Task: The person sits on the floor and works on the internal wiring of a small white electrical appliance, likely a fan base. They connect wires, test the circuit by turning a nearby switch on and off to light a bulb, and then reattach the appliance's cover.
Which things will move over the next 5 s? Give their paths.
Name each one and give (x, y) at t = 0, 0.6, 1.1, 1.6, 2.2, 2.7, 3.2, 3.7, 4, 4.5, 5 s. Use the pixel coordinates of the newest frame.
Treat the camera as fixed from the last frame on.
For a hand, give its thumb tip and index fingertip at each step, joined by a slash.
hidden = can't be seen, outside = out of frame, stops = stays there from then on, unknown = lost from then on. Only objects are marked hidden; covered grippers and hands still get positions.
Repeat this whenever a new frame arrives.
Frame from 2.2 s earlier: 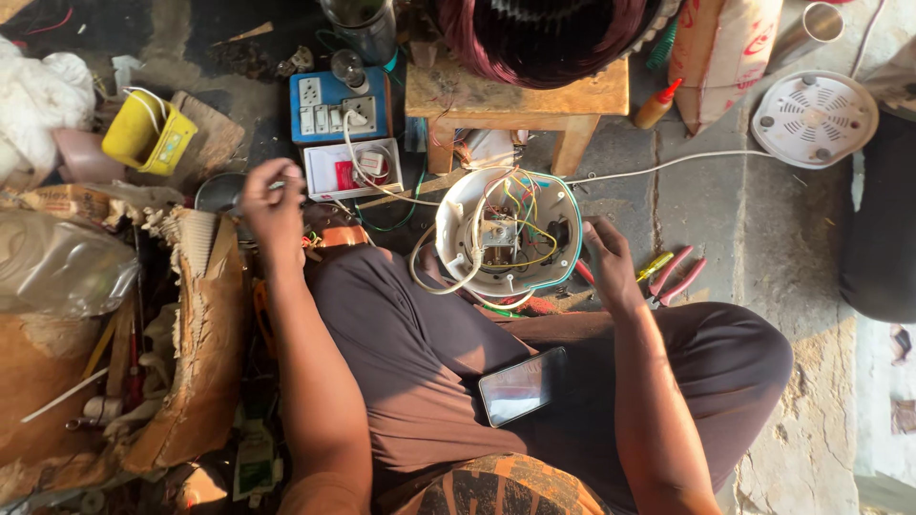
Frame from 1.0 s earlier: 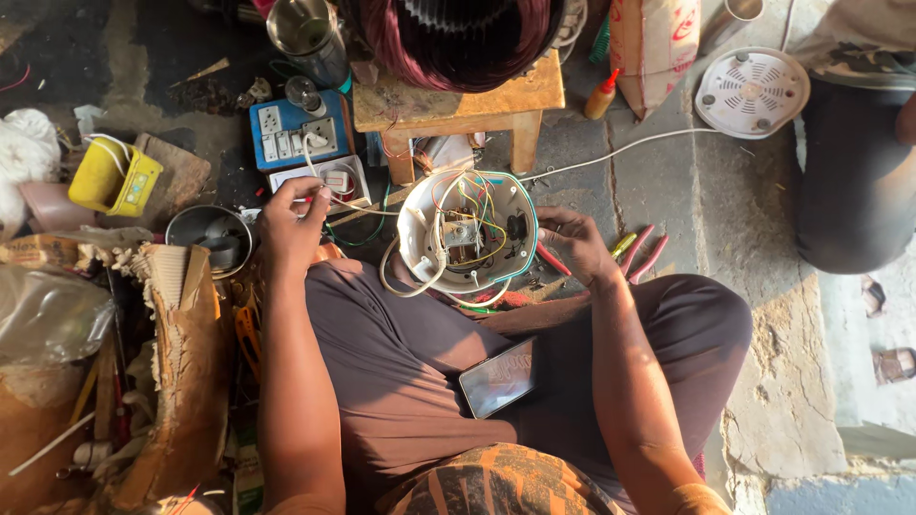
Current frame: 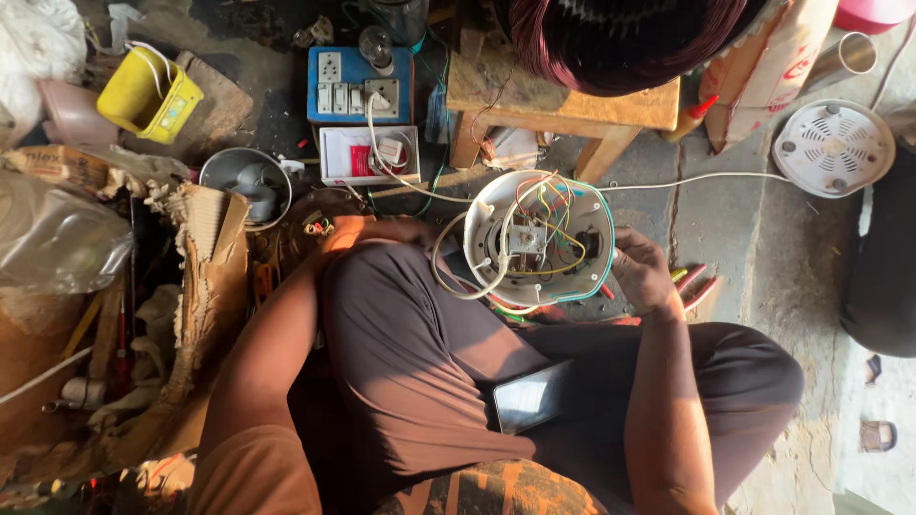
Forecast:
thick white power cord with plug: (512, 310) hidden hidden hidden (404, 216) (392, 216) (365, 361) outside (457, 452) (345, 468) (368, 378)
left hand: (417, 259)/(434, 238) (411, 264)/(425, 248) (401, 267)/(412, 255) (394, 277)/(404, 269) (387, 197)/(391, 191) (354, 186)/(357, 181) (394, 344)/(385, 346) (310, 291)/(288, 267) (297, 289)/(305, 279) (243, 299)/(224, 249) (260, 135)/(234, 75)
right hand: (611, 253)/(601, 239) (612, 252)/(603, 239) (613, 254)/(602, 239) (614, 247)/(597, 239) (579, 265)/(579, 258) (602, 269)/(598, 247) (545, 334)/(551, 319) outside outside (576, 360)/(570, 360) (607, 256)/(593, 244)

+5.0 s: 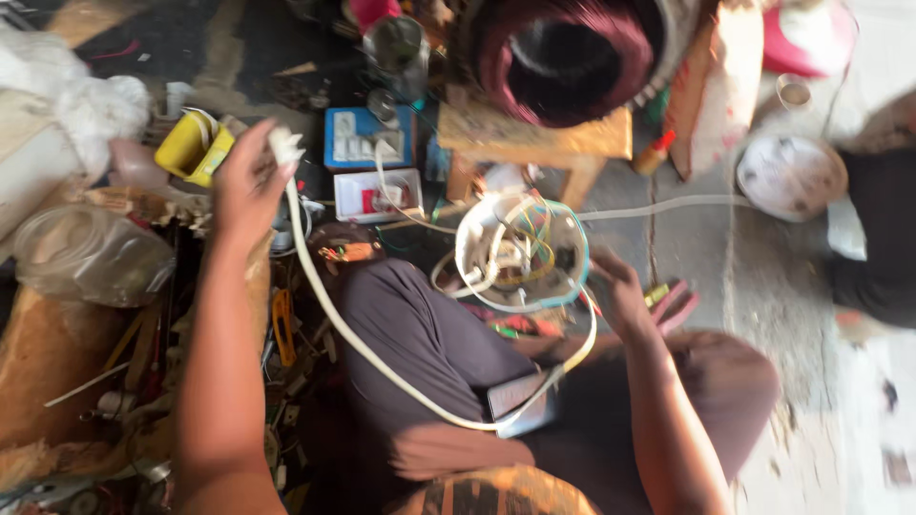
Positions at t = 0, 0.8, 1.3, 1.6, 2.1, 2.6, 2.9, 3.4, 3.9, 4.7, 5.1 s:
thick white power cord with plug: (379, 363) (401, 330) stops
left hand: (295, 174)/(277, 129) (347, 131)/(341, 110) (349, 131)/(343, 115) (332, 114)/(343, 115) (342, 122)/(340, 123) (339, 118)/(342, 123) (341, 136)/(342, 117) (330, 146)/(319, 110) (335, 152)/(317, 109) (348, 149)/(318, 118) (351, 151)/(321, 119)

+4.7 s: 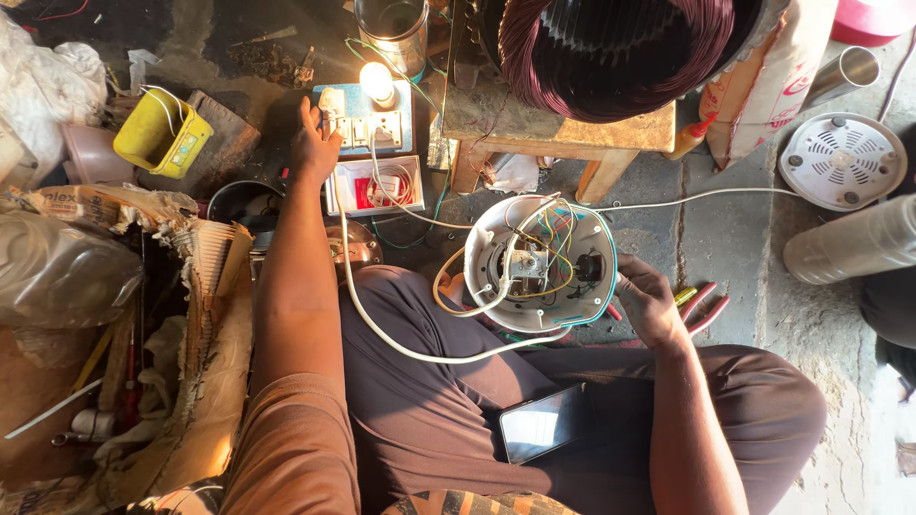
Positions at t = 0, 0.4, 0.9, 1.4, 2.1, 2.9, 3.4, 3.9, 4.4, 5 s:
left hand: (337, 131)/(302, 94) (341, 133)/(305, 96) (339, 135)/(304, 97) (340, 136)/(306, 97) (344, 134)/(307, 96) (342, 137)/(305, 98) (343, 137)/(304, 100) (340, 140)/(306, 99) (343, 137)/(298, 97) (340, 237)/(284, 200)

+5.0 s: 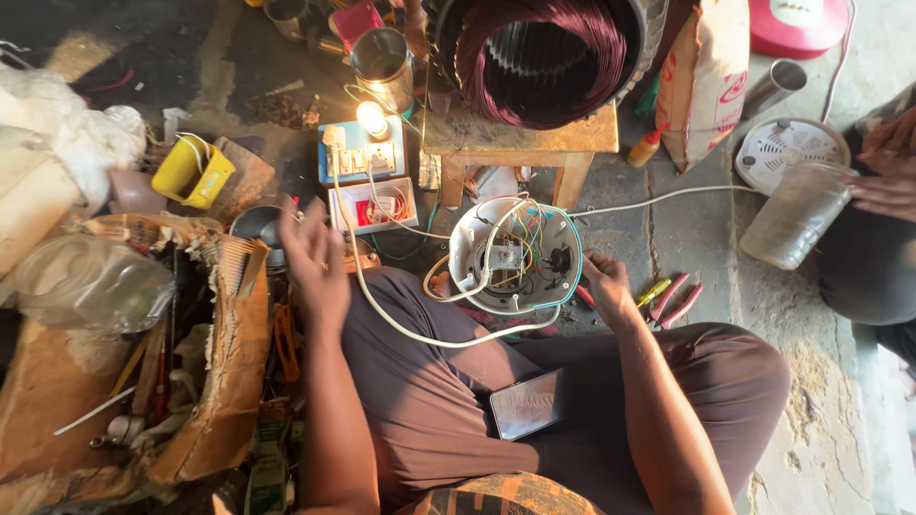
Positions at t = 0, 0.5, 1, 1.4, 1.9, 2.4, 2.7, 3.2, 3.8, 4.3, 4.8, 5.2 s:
thick white power cord with plug: (405, 330) (405, 330) (405, 330) (405, 330) (405, 330) (405, 330) (405, 330) (405, 330) (397, 346) (406, 381) (415, 380) (417, 373)
white plug on a thin cord: (376, 160) (376, 160) (376, 160) (376, 160) (376, 160) (376, 160) (380, 169) (384, 215) stops
left hand: (335, 236)/(290, 209) (369, 286)/(348, 263) (366, 289)/(343, 267) (367, 288)/(343, 269) (366, 287)/(342, 268) (341, 178)/(340, 154) (380, 175)/(378, 163) (350, 194)/(360, 174) (336, 158)/(329, 133) (370, 172)/(362, 156) (386, 174)/(377, 165) (385, 171)/(379, 169)
right hand: (578, 256)/(568, 257) (578, 278)/(572, 262) (581, 276)/(571, 268) (579, 274)/(567, 267) (578, 279)/(569, 265) (575, 279)/(567, 263) stops

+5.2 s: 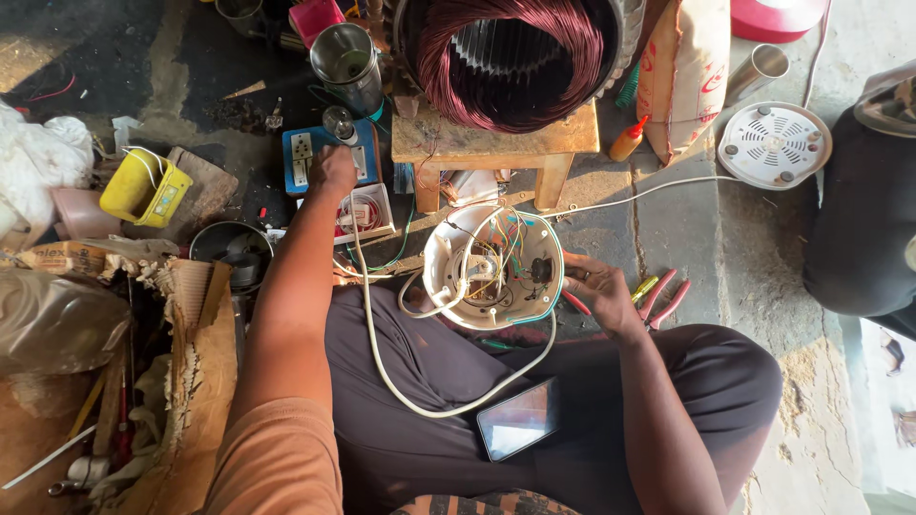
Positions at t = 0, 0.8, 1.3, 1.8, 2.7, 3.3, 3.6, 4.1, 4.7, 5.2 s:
white plug on a thin cord: (362, 215) (362, 215) (362, 215) (362, 215) (340, 218) (288, 156) (309, 192) hidden hidden hidden
left hand: (355, 169)/(348, 166) (354, 169)/(346, 169) (351, 170)/(345, 152) (352, 171)/(345, 151) (348, 229)/(345, 218) (291, 166)/(285, 158) (302, 195)/(289, 191) (366, 176)/(351, 148) (358, 177)/(351, 148) (353, 173)/(349, 152)
right hand: (559, 281)/(552, 255) (561, 286)/(557, 259) (564, 274)/(554, 261) (556, 279)/(550, 260) (564, 274)/(555, 262) (566, 266)/(551, 261) (559, 277)/(555, 264) (561, 274)/(551, 263) (570, 259)/(551, 265) (567, 277)/(549, 273)

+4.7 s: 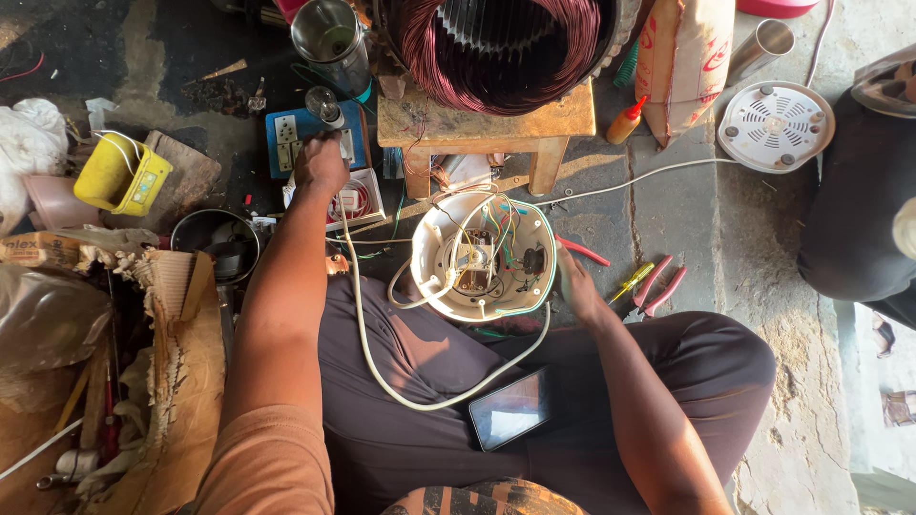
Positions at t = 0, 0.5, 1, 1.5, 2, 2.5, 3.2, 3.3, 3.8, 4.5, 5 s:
right hand: (563, 248)/(544, 254) (560, 266)/(542, 263) (548, 283)/(550, 256) (560, 259)/(545, 257) (559, 266)/(544, 258) (551, 273)/(542, 255) (559, 259)/(542, 253) stops

